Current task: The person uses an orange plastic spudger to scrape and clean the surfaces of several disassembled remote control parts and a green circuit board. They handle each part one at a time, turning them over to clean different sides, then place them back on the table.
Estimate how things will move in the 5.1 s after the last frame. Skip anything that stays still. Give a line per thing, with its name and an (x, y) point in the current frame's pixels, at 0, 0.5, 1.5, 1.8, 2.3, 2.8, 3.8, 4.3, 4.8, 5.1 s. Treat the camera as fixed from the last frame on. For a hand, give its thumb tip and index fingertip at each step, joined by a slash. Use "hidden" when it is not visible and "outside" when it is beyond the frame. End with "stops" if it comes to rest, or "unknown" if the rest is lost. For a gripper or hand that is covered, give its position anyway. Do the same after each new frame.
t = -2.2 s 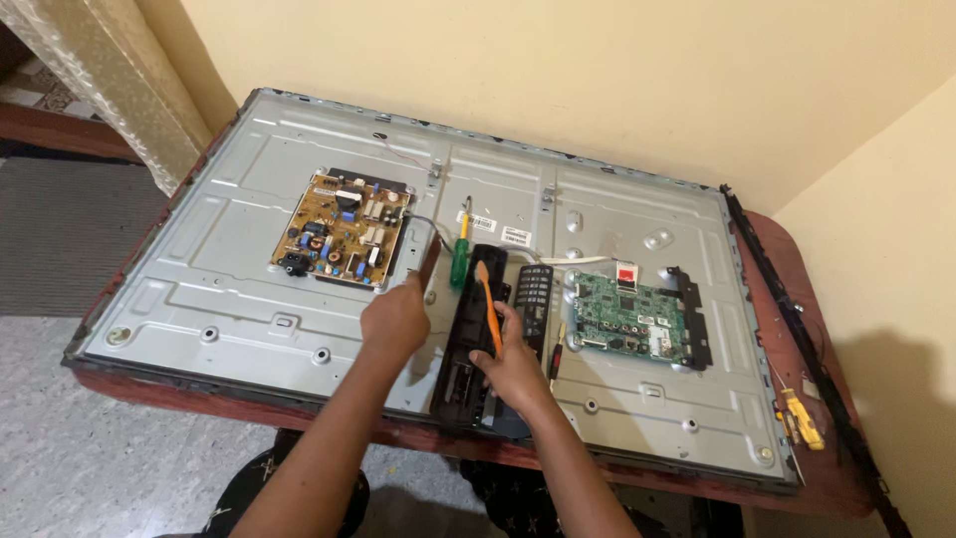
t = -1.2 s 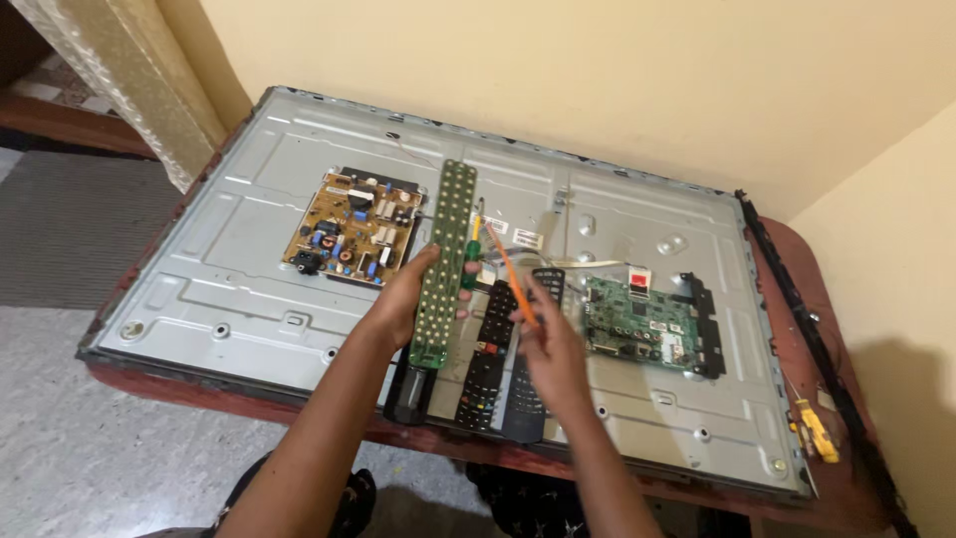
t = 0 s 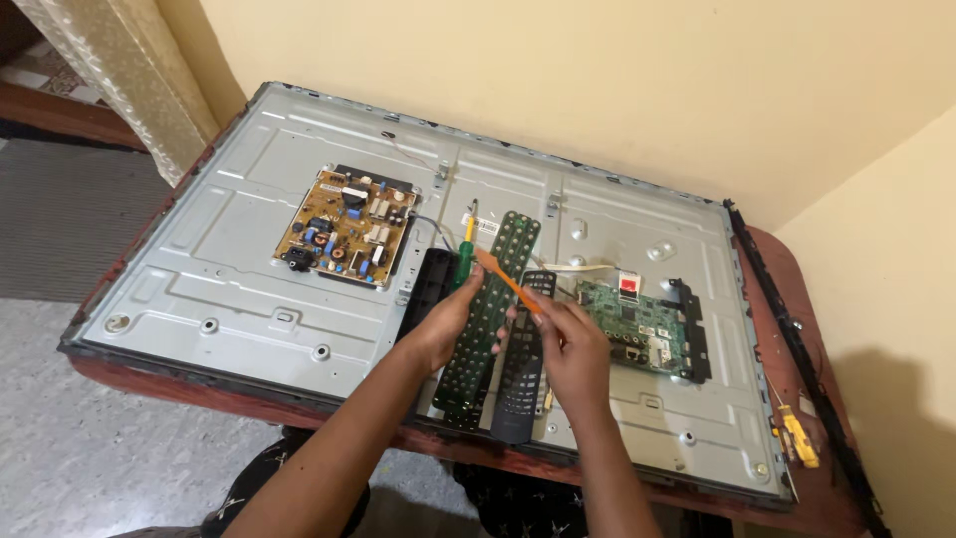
orange toothbrush-like cleaning tool: (514, 287) (514, 284) (509, 287) (543, 276) (529, 274) (531, 276) (500, 288) (500, 288) (475, 316) (547, 276)
long green and brown remote circuit board: (487, 311) (484, 307) (474, 302) (483, 308) (489, 311) (486, 305) (474, 295) (473, 294) (443, 274) (478, 303)
left hand: (477, 264)/(510, 295) (472, 264)/(504, 296) (462, 256)/(496, 292) (473, 263)/(505, 300) (482, 267)/(510, 306) (477, 260)/(505, 306) (461, 252)/(497, 290) (459, 251)/(493, 283) (413, 235)/(461, 233) (477, 256)/(521, 284)
right hand: (538, 317)/(529, 290) (537, 314)/(530, 286) (534, 315)/(522, 296) (563, 309)/(557, 289) (547, 311)/(541, 286) (544, 311)/(540, 286) (523, 322)/(514, 293) (526, 320)/(517, 291) (498, 338)/(485, 311) (562, 306)/(560, 276)

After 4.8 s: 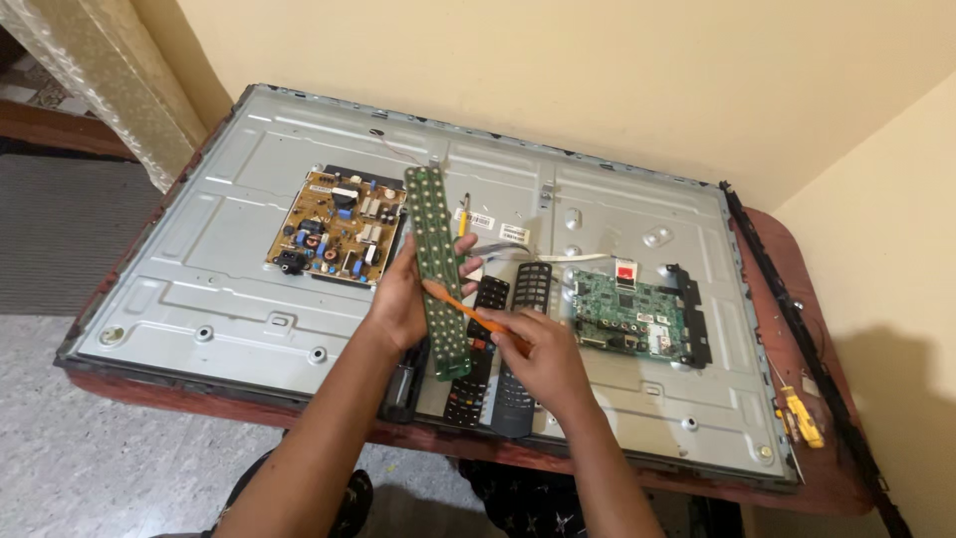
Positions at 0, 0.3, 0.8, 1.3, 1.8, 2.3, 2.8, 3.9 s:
orange toothbrush-like cleaning tool: (471, 314) (542, 272) (516, 266) (505, 266) (500, 324) (497, 317) (494, 315) (475, 358)
long green and brown remote circuit board: (438, 272) (473, 300) (463, 291) (453, 280) (463, 299) (449, 290) (459, 294) (433, 274)
left hand: (407, 234)/(455, 231) (472, 253)/(516, 280) (453, 248)/(492, 265) (440, 238)/(480, 252) (448, 254)/(489, 260) (428, 244)/(472, 261) (442, 250)/(486, 260) (407, 233)/(455, 238)
right hand: (494, 335)/(480, 309) (558, 302)/(555, 271) (536, 292)/(530, 266) (532, 296)/(520, 273) (524, 341)/(508, 321) (522, 338)/(508, 310) (513, 330)/(502, 313) (502, 365)/(482, 350)

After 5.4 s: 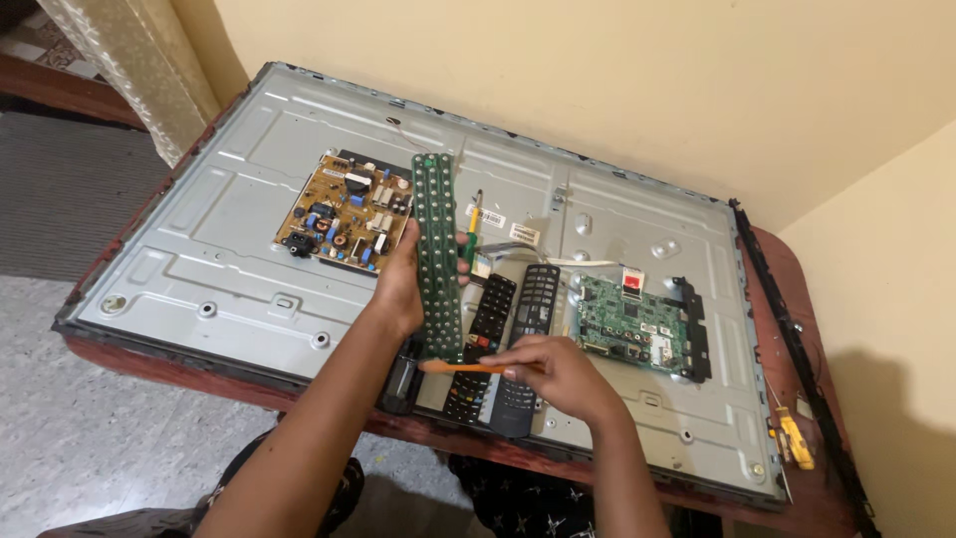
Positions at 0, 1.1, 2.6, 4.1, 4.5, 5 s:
orange toothbrush-like cleaning tool: (472, 368) (506, 354) (483, 367) (487, 346) (514, 287) (569, 259)
long green and brown remote circuit board: (438, 262) (430, 256) (444, 269) (457, 286) (479, 307) (486, 314)
left hand: (407, 220)/(457, 234) (397, 215)/(446, 226) (452, 233)/(459, 233) (445, 233)/(486, 249) (469, 249)/(506, 265) (486, 264)/(518, 288)
right hand: (506, 378)/(484, 359) (527, 361)/(512, 345) (510, 378)/(493, 359) (516, 356)/(499, 344) (541, 318)/(531, 292) (581, 298)/(583, 266)

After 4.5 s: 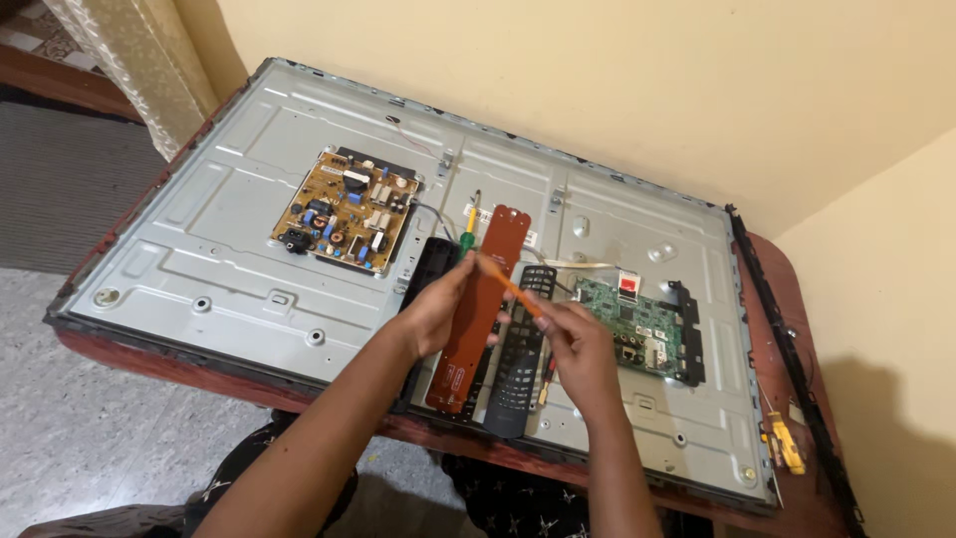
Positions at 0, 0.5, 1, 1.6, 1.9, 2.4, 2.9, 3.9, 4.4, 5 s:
orange toothbrush-like cleaning tool: (514, 290) (570, 262) (560, 263) (563, 265) (560, 266) (526, 275) (569, 261) (546, 271) (542, 269) (538, 282)
left hand: (469, 251)/(505, 268) (486, 266)/(518, 290) (485, 263)/(518, 292) (482, 263)/(513, 286) (491, 266)/(520, 297) (482, 260)/(516, 281) (487, 262)/(518, 296) (478, 256)/(501, 292) (475, 254)/(498, 293) (471, 252)/(490, 286)
right hand: (541, 321)/(530, 295) (580, 302)/(583, 270) (571, 301)/(573, 271) (576, 302)/(575, 275) (576, 304)/(571, 274) (550, 313)/(537, 286) (578, 303)/(583, 268) (565, 305)/(562, 274) (562, 306)/(556, 273) (557, 311)/(546, 289)

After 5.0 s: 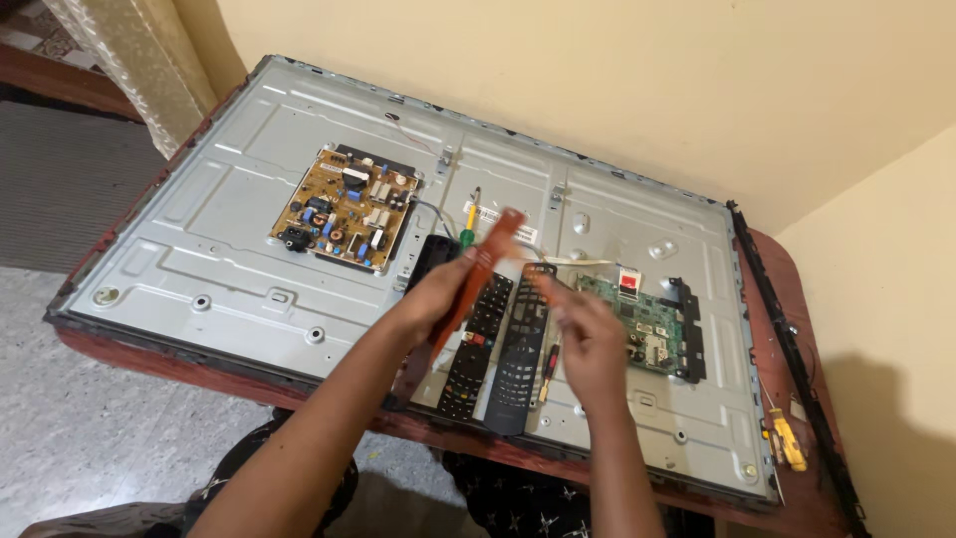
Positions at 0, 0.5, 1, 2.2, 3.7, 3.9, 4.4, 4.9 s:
orange toothbrush-like cleaning tool: (538, 279) (539, 274) (516, 275) (482, 322) (461, 324) (492, 294) (518, 283) (534, 259)
long green and brown remote circuit board: (466, 296) (467, 300) (457, 292) (372, 250) (395, 255) (448, 272) (466, 275) (467, 289)
left hand: (470, 249)/(489, 284) (470, 254)/(487, 266) (461, 247)/(475, 281) (332, 233)/(339, 218) (381, 218)/(385, 209) (452, 240)/(458, 217) (478, 245)/(502, 236) (472, 244)/(496, 266)
right hand: (557, 309)/(545, 286) (556, 309)/(550, 279) (539, 313)/(528, 281) (506, 352)/(489, 318) (496, 347)/(482, 319) (512, 323)/(501, 297) (533, 314)/(528, 285) (547, 285)/(536, 249)

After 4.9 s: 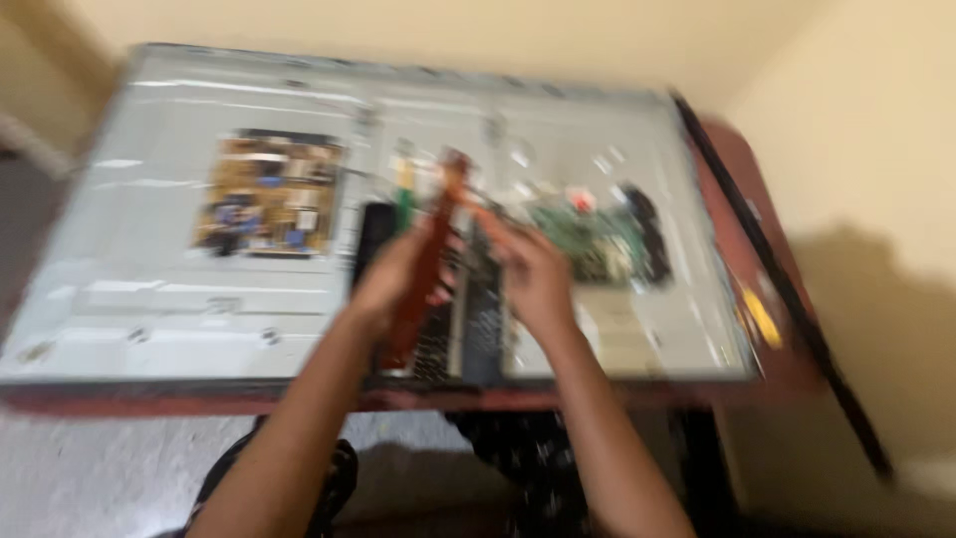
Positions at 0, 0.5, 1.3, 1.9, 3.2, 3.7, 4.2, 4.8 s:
orange toothbrush-like cleaning tool: (490, 224) (371, 219) (453, 225) hidden (510, 282) (479, 276) (484, 246) (468, 221)
long green and brown remote circuit board: (426, 263) (360, 233) (421, 225) (491, 228) (499, 283) (453, 263) (441, 252) (415, 224)
left hand: (422, 215)/(454, 236) (324, 205)/(367, 193) (398, 213)/(425, 196) outside (483, 257)/(515, 289) (434, 236)/(477, 269) (421, 223)/(460, 263) (415, 228)/(416, 211)
right hand: (507, 249)/(490, 213) (421, 251)/(390, 225) (452, 257)/(455, 217) (497, 258)/(508, 230) (538, 309)/(535, 281) (521, 308)/(503, 285) (511, 278)/(493, 246) (448, 267)/(454, 263)

